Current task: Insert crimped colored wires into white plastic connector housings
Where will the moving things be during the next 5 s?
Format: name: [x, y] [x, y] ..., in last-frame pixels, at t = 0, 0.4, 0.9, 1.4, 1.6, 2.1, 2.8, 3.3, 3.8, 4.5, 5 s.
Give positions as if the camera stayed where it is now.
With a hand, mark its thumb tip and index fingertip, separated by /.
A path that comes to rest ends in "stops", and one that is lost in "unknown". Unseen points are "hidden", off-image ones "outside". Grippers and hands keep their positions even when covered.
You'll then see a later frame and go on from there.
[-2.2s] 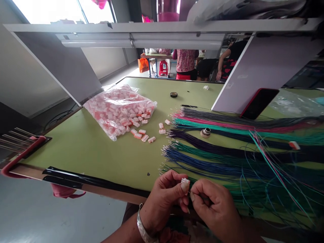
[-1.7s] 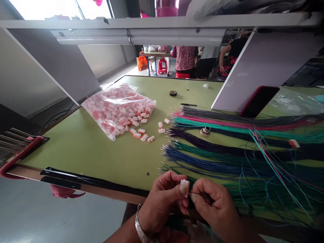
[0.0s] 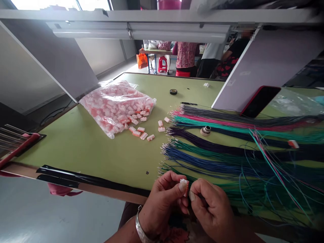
white and orange connector housing: [184, 186] [177, 187] [177, 189] [178, 188] [178, 188] [180, 187] [179, 187] [180, 187] [180, 188] [186, 188] [185, 188]
blue crimped wire: hidden hidden hidden hidden [194, 164] [195, 157] [188, 164] [192, 170] [176, 180] [192, 191] [191, 193]
left hand: [186, 183]/[183, 183] [181, 184]/[180, 183] [180, 186]/[179, 184] [179, 185]/[179, 183] [180, 185]/[180, 183] [182, 184]/[181, 181] [181, 183]/[181, 181] [182, 184]/[182, 182] [182, 184]/[182, 184] [186, 184]/[188, 181] [186, 184]/[187, 183]
right hand: [192, 195]/[195, 206] [194, 179]/[193, 179] [197, 164]/[198, 170] [192, 164]/[191, 170] [197, 163]/[197, 169] [199, 155]/[198, 158] [194, 165]/[191, 168] [197, 171]/[197, 176] [184, 178]/[179, 183] [197, 191]/[198, 199] [195, 191]/[198, 200]

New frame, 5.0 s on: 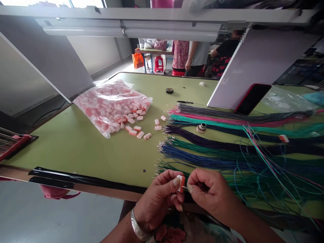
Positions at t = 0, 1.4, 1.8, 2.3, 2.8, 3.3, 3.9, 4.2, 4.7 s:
white and orange connector housing: [181, 183] [181, 184] [181, 184] [174, 172] [174, 169] [176, 170] [182, 173] stops
blue crimped wire: [187, 188] [186, 188] [186, 188] [183, 181] [185, 180] [187, 182] hidden hidden hidden
dark green crimped wire: hidden hidden hidden hidden [195, 147] [192, 148] [190, 176] stops
left hand: [182, 180]/[183, 178] [185, 181]/[181, 183] [184, 181]/[180, 183] [176, 169]/[176, 168] [175, 165]/[176, 165] [177, 166]/[179, 166] [182, 170]/[184, 167] [185, 170]/[185, 168] [187, 172]/[184, 169]
right hand: [191, 186]/[194, 194] [189, 187]/[192, 198] [191, 189]/[194, 201] [188, 168]/[189, 172] [196, 147]/[196, 151] [195, 150]/[192, 150] [194, 175]/[196, 182] [195, 176]/[198, 184] [194, 173]/[198, 183]

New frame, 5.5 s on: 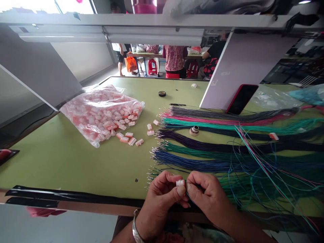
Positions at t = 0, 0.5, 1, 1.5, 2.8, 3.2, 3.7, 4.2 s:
white and orange connector housing: [181, 185] [180, 186] [178, 183] [177, 183] [175, 179] [179, 182] [181, 182] [184, 184]
left hand: [184, 185]/[179, 183] [184, 184]/[180, 184] [181, 182]/[178, 182] [180, 181]/[177, 181] [177, 178]/[176, 177] [181, 180]/[180, 180] [185, 181]/[182, 180] [187, 182]/[185, 182]
right hand: [185, 182]/[189, 197] [185, 187]/[190, 200] [185, 186]/[189, 198] [185, 185]/[190, 197] [193, 181]/[198, 193] [192, 184]/[197, 195] [193, 186]/[199, 197] [193, 186]/[197, 198]

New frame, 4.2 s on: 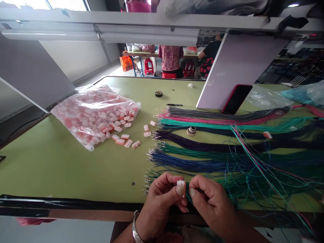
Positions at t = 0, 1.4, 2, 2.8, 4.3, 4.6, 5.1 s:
white and orange connector housing: [181, 186] [181, 189] [167, 167] [165, 163] [172, 171] stops
dark purple crimped wire: hidden hidden hidden [187, 135] [180, 172] stops
left hand: [185, 185]/[182, 184] [183, 188]/[180, 189] [169, 165]/[170, 164] [167, 161]/[168, 161] [173, 170]/[175, 167] stops
right hand: [191, 188]/[194, 201] [188, 193]/[193, 207] [191, 151]/[189, 150] [187, 135]/[188, 139] [185, 173]/[187, 180] [184, 175]/[186, 182] [184, 171]/[187, 180]

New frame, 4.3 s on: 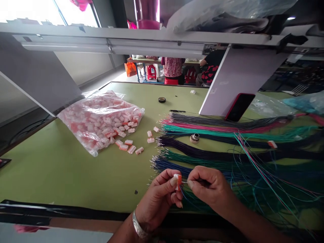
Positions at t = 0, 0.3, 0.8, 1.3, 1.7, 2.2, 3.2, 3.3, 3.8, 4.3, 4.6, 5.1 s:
white and orange connector housing: [178, 181] [178, 182] [179, 183] [180, 183] [179, 184] [181, 186] [171, 159] [171, 159] [172, 160] stops
left hand: [179, 179]/[180, 176] [179, 180]/[179, 177] [180, 180]/[181, 178] [183, 182]/[181, 181] [182, 182]/[181, 182] [182, 180]/[182, 181] [173, 156]/[174, 156] [173, 156]/[174, 156] [174, 156]/[174, 156] stops
right hand: [191, 183]/[193, 191] [190, 185]/[192, 193] [189, 181]/[192, 191] [189, 187]/[192, 198] [190, 187]/[193, 197] [188, 186]/[193, 198] [199, 134]/[202, 134] [198, 133]/[200, 133] [192, 130]/[191, 127] [194, 128]/[194, 125] stops

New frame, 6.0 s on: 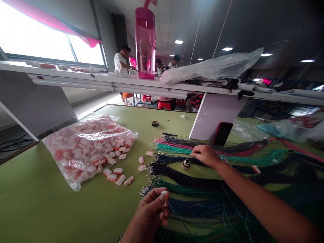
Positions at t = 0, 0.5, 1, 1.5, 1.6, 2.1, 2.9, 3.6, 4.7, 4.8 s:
white and orange connector housing: [165, 198] [166, 197] [166, 198] [169, 202] [170, 202] [171, 204] [175, 210] [175, 209] [168, 190] [170, 185]
navy crimped wire: [192, 153] [198, 142] [174, 191] [178, 199] [179, 199] [178, 203] [181, 209] [180, 208] [180, 191] [182, 181]
left hand: [167, 192]/[168, 192] [168, 194]/[169, 192] [169, 195]/[170, 192] [171, 198]/[172, 195] [171, 199]/[172, 195] [173, 200]/[173, 199] [179, 207]/[177, 209] [178, 205]/[177, 207] [170, 187]/[171, 185] [172, 181]/[172, 180]
right hand: [192, 154]/[194, 156] [200, 145]/[198, 142] [179, 193]/[177, 197] [182, 200]/[184, 208] [183, 200]/[184, 207] [184, 203]/[185, 210] [186, 210]/[191, 220] [183, 207]/[189, 217] [188, 175]/[185, 172] [195, 158]/[194, 159]

